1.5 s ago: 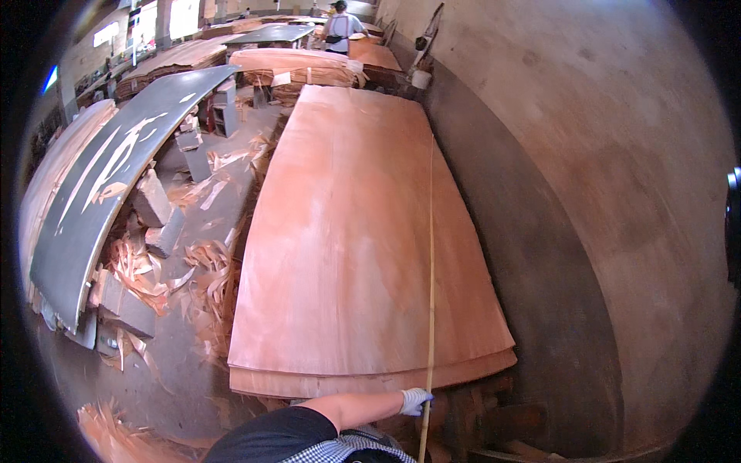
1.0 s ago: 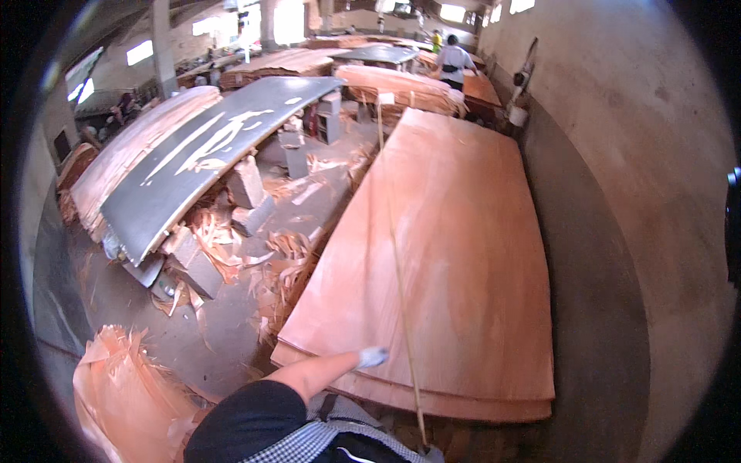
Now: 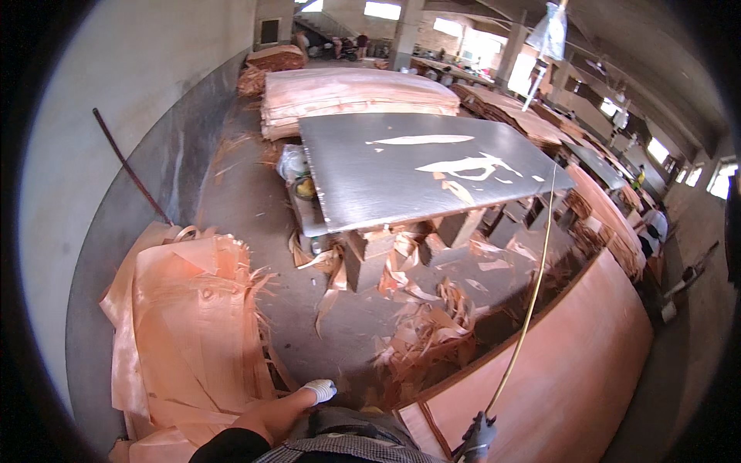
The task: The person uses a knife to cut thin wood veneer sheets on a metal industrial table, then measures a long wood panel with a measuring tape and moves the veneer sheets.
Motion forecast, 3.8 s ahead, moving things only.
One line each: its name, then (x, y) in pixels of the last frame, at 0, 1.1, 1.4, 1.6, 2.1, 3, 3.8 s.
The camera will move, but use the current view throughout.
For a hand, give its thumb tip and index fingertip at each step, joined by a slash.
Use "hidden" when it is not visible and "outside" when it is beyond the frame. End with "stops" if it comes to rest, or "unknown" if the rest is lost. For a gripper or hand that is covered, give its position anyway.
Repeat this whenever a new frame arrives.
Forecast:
long thin bamboo stick: (534, 299) (374, 148) (339, 126) (315, 119) (277, 81) (277, 72) (290, 68)
torn wood veneer sheet: (353, 83) (353, 83) (353, 83) (353, 83) (353, 83) (353, 83) (302, 85)
small black knife: (460, 450) (326, 209) (307, 177) (289, 158) (255, 106) (265, 116) (261, 117)
left hand: (336, 392)/(332, 389) (275, 202)/(278, 206) (261, 156)/(263, 161) (253, 142)/(254, 148) (228, 115)/(229, 118) (246, 86)/(246, 88) (269, 82)/(269, 84)
right hand: (479, 414)/(473, 420) (337, 187)/(335, 192) (319, 159)/(317, 163) (303, 143)/(301, 146) (261, 99)/(260, 101) (274, 111)/(274, 113) (274, 114)/(275, 114)

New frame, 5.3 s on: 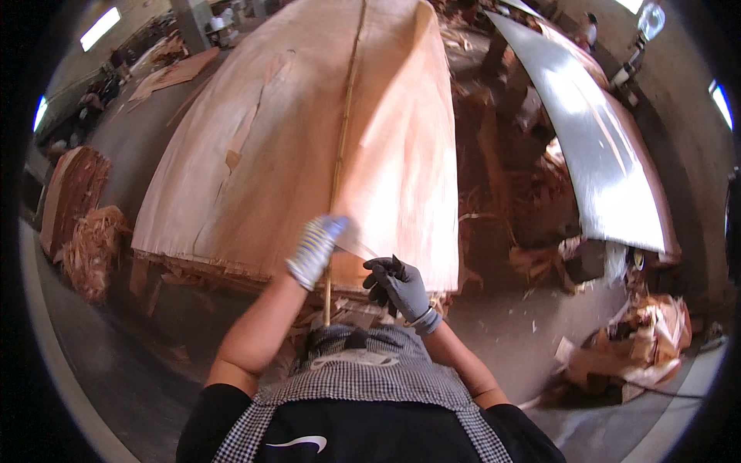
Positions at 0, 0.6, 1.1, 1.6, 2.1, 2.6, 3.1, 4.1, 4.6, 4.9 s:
long thin bamboo stick: (343, 141) (330, 287) (361, 297) (309, 291) (314, 292) hidden hidden hidden hidden hidden
torn wood veneer sheet: (336, 139) (320, 182) (272, 141) (250, 142) (189, 175) (202, 156) (238, 139) (557, 172) (616, 166) (625, 174)
small black knife: (391, 304) (376, 337) (365, 357) (329, 334) (281, 300) (336, 319) (397, 376) (600, 354) (628, 316) (639, 298)
left hand: (346, 220)/(350, 226) (230, 229)/(239, 234) (265, 272)/(277, 289) (270, 308)/(277, 316) (253, 298)/(267, 309) (169, 243)/(186, 236) (177, 266)/(185, 259) (517, 274)/(514, 271) (586, 242)/(588, 234) (606, 233)/(604, 227)
right hand: (379, 270)/(372, 266) (326, 308)/(325, 299) (375, 313)/(371, 316) (319, 298)/(320, 304) (285, 224)/(284, 242) (342, 263)/(341, 270) (409, 324)/(415, 331) (612, 321)/(612, 328) (646, 281)/(645, 283) (647, 269)/(647, 271)

